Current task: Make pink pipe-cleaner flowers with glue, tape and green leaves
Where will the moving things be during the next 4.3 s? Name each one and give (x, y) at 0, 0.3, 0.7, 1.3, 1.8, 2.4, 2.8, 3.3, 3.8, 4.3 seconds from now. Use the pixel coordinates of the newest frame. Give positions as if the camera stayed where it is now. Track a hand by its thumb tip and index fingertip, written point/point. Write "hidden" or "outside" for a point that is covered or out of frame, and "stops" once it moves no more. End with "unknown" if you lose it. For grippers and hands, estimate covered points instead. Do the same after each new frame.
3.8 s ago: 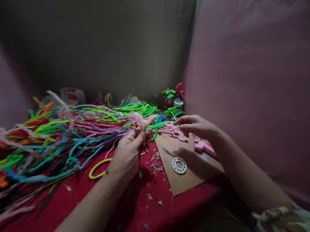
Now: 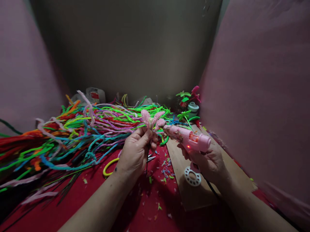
pink pipe-cleaner flower on wire stem: (151, 124) (151, 124) (151, 125) (151, 124) (154, 125) (160, 128) (167, 130) (169, 130) (171, 132) (171, 133)
pink hot glue gun: (192, 140) (192, 141) (192, 142) (192, 144) (217, 159) (231, 166) stops
pink pipe-cleaner petal: (160, 123) (161, 123) (161, 123) (161, 123) (165, 123) (173, 129) (181, 131) (184, 135) (184, 134) (182, 131)
left hand: (156, 130)/(152, 132) (156, 130)/(152, 133) (156, 130)/(153, 132) (156, 130)/(153, 132) (159, 131)/(154, 135) (167, 136)/(163, 140) (173, 140)/(171, 145) (170, 142)/(168, 144) (170, 142)/(169, 147) (173, 145)/(170, 149)

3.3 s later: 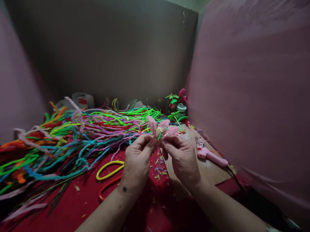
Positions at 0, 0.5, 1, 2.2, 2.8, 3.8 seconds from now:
pink pipe-cleaner flower on wire stem: (158, 130) (159, 131) (160, 132) (155, 127) (144, 127) (155, 131)
pink pipe-cleaner petal: hidden hidden hidden hidden (177, 135) (165, 128)
left hand: (159, 139)/(158, 142) (160, 140)/(159, 144) (162, 142)/(160, 146) (158, 138)/(159, 144) (152, 133)/(149, 137) (162, 140)/(161, 145)
right hand: (161, 142)/(162, 143) (161, 141)/(160, 143) (162, 140)/(160, 143) (168, 137)/(164, 132) (180, 139)/(180, 136) (179, 133)/(173, 131)

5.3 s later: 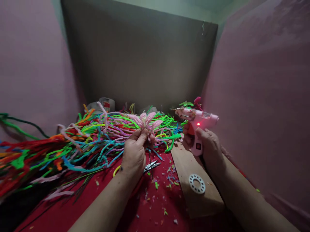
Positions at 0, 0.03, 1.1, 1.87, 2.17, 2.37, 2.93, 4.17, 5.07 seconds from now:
pink pipe-cleaner flower on wire stem: (146, 123) (145, 123) (148, 125) (148, 126) (148, 126) (148, 126) (146, 125) (165, 131) (172, 134)
pink hot glue gun: (199, 122) (198, 123) (184, 143) (183, 144) (184, 145) (184, 145) (199, 143) (235, 171) (235, 171)
pink pipe-cleaner petal: (156, 124) (156, 124) (161, 128) (160, 129) (160, 129) (160, 129) (158, 127) (183, 136) (183, 134)
left hand: (152, 130)/(149, 133) (152, 129)/(149, 133) (154, 132)/(152, 135) (155, 132)/(152, 135) (154, 132)/(151, 135) (154, 132)/(152, 136) (154, 131)/(150, 134) (170, 140)/(171, 146) (171, 144)/(168, 154)
right hand: (195, 132)/(187, 131) (192, 134)/(185, 134) (180, 155)/(175, 152) (179, 154)/(173, 144) (179, 155)/(173, 151) (180, 155)/(173, 149) (194, 158)/(191, 148) (174, 143)/(175, 148) (173, 144)/(173, 146)

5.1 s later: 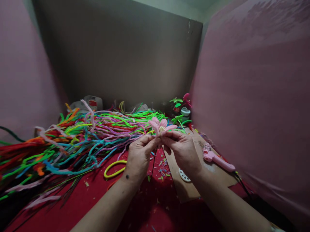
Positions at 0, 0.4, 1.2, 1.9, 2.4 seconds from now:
pink pipe-cleaner flower on wire stem: (160, 129) (161, 130) (165, 131) (149, 124) (149, 124)
pink pipe-cleaner petal: (170, 128) (171, 127) (175, 135) hidden hidden
left hand: (160, 139)/(158, 148) (162, 141)/(160, 148) (167, 143)/(166, 152) (154, 131)/(152, 136) (156, 133)/(153, 136)
right hand: (162, 138)/(161, 140) (162, 138)/(162, 140) (166, 142)/(165, 141) (188, 135)/(184, 135) (177, 135)/(179, 130)

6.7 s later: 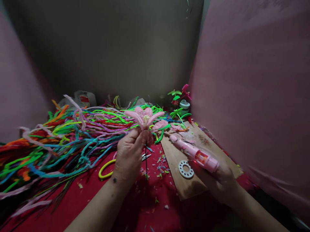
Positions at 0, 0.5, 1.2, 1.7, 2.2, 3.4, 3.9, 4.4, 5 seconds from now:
pink pipe-cleaner flower on wire stem: (145, 120) (142, 119) (151, 121) (153, 124) (153, 122) (165, 128) (166, 131) (167, 135) (170, 130)
pink hot glue gun: (198, 155) (214, 150) (219, 153) stops
pink pipe-cleaner petal: (160, 125) (159, 123) (169, 128) (170, 131) (174, 157) (178, 133) (179, 135) (178, 140) (177, 136)
left hand: (148, 131)/(149, 141) (151, 129)/(149, 136) (161, 134)/(156, 142) (162, 137)/(157, 143) (159, 135)/(156, 141) (163, 141)/(161, 149) (165, 143)/(161, 152) (169, 149)/(164, 157) (165, 148)/(164, 153)
right hand: (197, 162)/(186, 143) (219, 156)/(215, 148) (169, 151)/(164, 148) (161, 138)/(161, 140) (167, 162)/(167, 162) (166, 139)/(169, 142) (167, 140)/(169, 144) (167, 144)/(167, 161) (167, 140)/(170, 140)

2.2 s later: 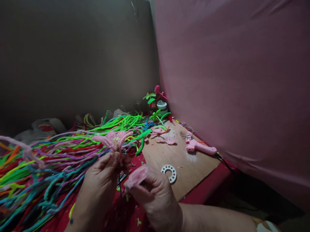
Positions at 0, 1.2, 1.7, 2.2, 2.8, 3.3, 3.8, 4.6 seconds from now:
pink pipe-cleaner flower on wire stem: (115, 141) (125, 147) (127, 149) (128, 154) (134, 145) (138, 150) (134, 148) (135, 147)
pink pipe-cleaner petal: (137, 177) (137, 149) (140, 150) (140, 156) (144, 149) (141, 156) (136, 155) hidden
left hand: (123, 154)/(124, 160) (128, 160)/(127, 170) (130, 162)/(126, 173) (130, 170)/(131, 177) (133, 166)/(135, 171) (136, 168)/(137, 177) (136, 164)/(135, 178) (129, 168)/(132, 149)
right hand: (127, 187)/(126, 189) (124, 160)/(128, 163) (127, 160)/(131, 163) (125, 167)/(127, 187) (130, 159)/(133, 158) (130, 168)/(135, 161) (130, 162)/(129, 159) (128, 160)/(128, 158)

